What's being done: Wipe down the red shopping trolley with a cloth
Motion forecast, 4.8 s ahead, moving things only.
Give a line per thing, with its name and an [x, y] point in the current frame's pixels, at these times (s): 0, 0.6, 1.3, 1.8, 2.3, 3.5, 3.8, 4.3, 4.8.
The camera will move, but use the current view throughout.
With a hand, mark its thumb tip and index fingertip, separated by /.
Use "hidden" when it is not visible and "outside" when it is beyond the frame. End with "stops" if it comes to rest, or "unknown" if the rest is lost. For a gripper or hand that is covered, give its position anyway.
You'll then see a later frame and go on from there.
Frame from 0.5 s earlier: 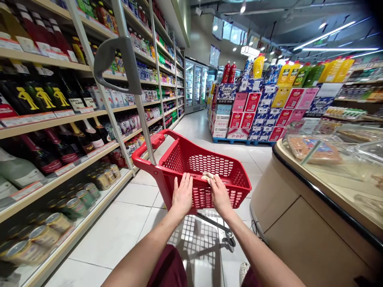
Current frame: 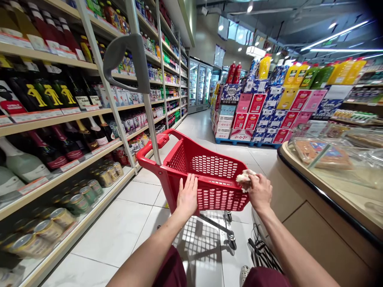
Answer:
small white cloth: [244, 180] [242, 185] [244, 183] [204, 181] [198, 177] [181, 169] [184, 172] [174, 167] [184, 170]
left hand: [193, 193]/[196, 178] [196, 194]/[197, 179] [194, 194]/[197, 179] [209, 191]/[206, 181] [189, 177]/[195, 172] [186, 177]/[190, 170] [189, 181]/[196, 174] [181, 178]/[187, 168] [190, 182]/[197, 172]
right hand: [246, 184]/[242, 176] [241, 193]/[235, 182] [243, 195]/[237, 184] [213, 195]/[208, 185] [216, 192]/[213, 181] [228, 199]/[223, 186] [231, 202]/[224, 188] [240, 204]/[237, 190] [240, 204]/[236, 190]

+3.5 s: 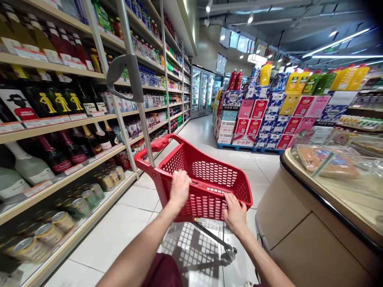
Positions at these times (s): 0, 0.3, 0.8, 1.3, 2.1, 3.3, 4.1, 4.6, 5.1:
small white cloth: [181, 175] [184, 178] [174, 173] [184, 176] [174, 172] [202, 192] [208, 186] [229, 186] [246, 197]
left hand: [186, 184]/[191, 176] [189, 188]/[196, 180] [181, 184]/[187, 174] [190, 189]/[197, 178] [180, 183]/[186, 174] [194, 200]/[195, 186] [197, 200]/[201, 187] stops
right hand: [229, 208]/[224, 194] [232, 210]/[224, 195] [241, 213]/[238, 199] [240, 214]/[237, 199] [243, 215]/[238, 200] [205, 193]/[205, 182] [210, 194]/[207, 183] [232, 191]/[231, 184] [249, 205]/[246, 195]

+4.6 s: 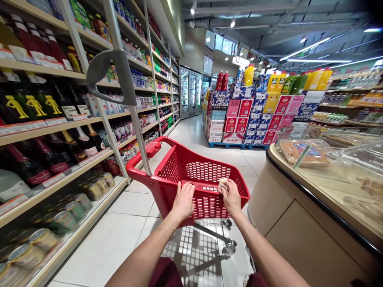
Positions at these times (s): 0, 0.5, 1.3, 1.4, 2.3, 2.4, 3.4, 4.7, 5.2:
red shopping trolley: [191, 182] [192, 182] [193, 183] [193, 182] [194, 184] [195, 184] [196, 185] [203, 179] [201, 174]
small white cloth: [223, 184] [239, 193] [237, 191] [242, 191] [253, 192] [219, 188] [248, 191] [195, 170] [213, 123]
left hand: [193, 201]/[197, 187] [193, 203]/[196, 189] [193, 203]/[197, 188] [195, 204]/[198, 188] [199, 206]/[202, 190] [199, 206]/[201, 189] [186, 201]/[190, 184] [174, 186]/[181, 174] [195, 195]/[202, 178]
right hand: [226, 189]/[225, 181] [242, 200]/[239, 191] [236, 200]/[228, 190] [237, 199]/[229, 189] [245, 195]/[240, 190] [227, 195]/[221, 189] [241, 197]/[234, 188] [193, 188]/[189, 178] [209, 143]/[201, 134]

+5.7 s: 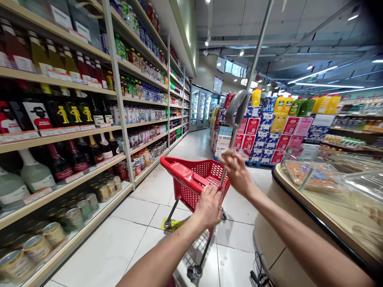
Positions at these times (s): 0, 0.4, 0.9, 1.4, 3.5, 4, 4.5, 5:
red shopping trolley: [199, 182] [206, 186] [212, 189] [223, 190] [204, 190] [208, 194] [208, 194] [208, 190]
small white cloth: [226, 157] [235, 192] [227, 189] [230, 182] hidden [214, 184] [224, 189] [200, 179]
left hand: [220, 211]/[224, 195] [196, 183]/[193, 173] [206, 187]/[202, 177] [220, 189]/[213, 177] unknown
right hand: [227, 168]/[218, 160] [236, 191]/[232, 182] [236, 192]/[230, 181] [237, 199]/[231, 187] [233, 195]/[230, 184] [235, 198]/[233, 186] stops

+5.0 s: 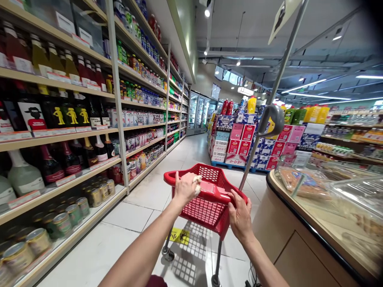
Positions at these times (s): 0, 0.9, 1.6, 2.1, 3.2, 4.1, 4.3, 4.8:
red shopping trolley: [203, 197] [204, 199] [205, 192] [202, 193] [193, 209] [201, 212] [202, 212] [203, 213]
small white cloth: [196, 185] [218, 197] [190, 182] [209, 200] [194, 204] [187, 212] [152, 205] [180, 211]
left hand: [207, 187]/[209, 184] [211, 193]/[214, 188] [190, 177]/[191, 178] [207, 198]/[209, 194] [195, 205]/[200, 201] [175, 212]/[181, 206] [159, 208]/[164, 202] [168, 211]/[173, 204]
right hand: [231, 206]/[229, 194] [232, 206]/[230, 194] [229, 202]/[230, 190] [230, 196]/[225, 188] [237, 212]/[233, 207] [230, 224]/[226, 214] [235, 225]/[230, 216] [239, 225]/[232, 217]

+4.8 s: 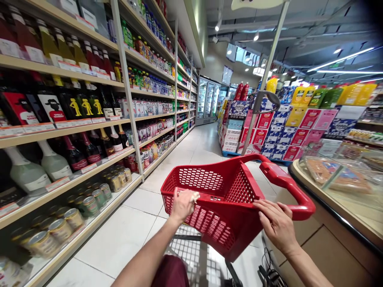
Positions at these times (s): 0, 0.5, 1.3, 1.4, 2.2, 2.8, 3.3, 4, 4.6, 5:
small white cloth: [194, 198] [189, 195] [211, 195] [238, 202] [261, 210] [264, 212] [259, 220] [221, 229] [176, 195] [184, 196]
left hand: [183, 198]/[188, 191] [190, 198]/[195, 191] [217, 198]/[222, 193] [231, 204]/[235, 196] [265, 207]/[266, 203] [219, 214]/[222, 195] [214, 213]/[218, 194] [190, 212]/[197, 194] [159, 206]/[167, 190] [166, 202]/[173, 188]
right hand: [261, 214]/[252, 205] [260, 214]/[253, 204] [271, 214]/[263, 200] [272, 212]/[265, 198] [256, 219]/[264, 203] [274, 228]/[261, 218] [266, 239]/[253, 230] [222, 232]/[214, 226] [175, 210]/[169, 207] [181, 211]/[177, 207]

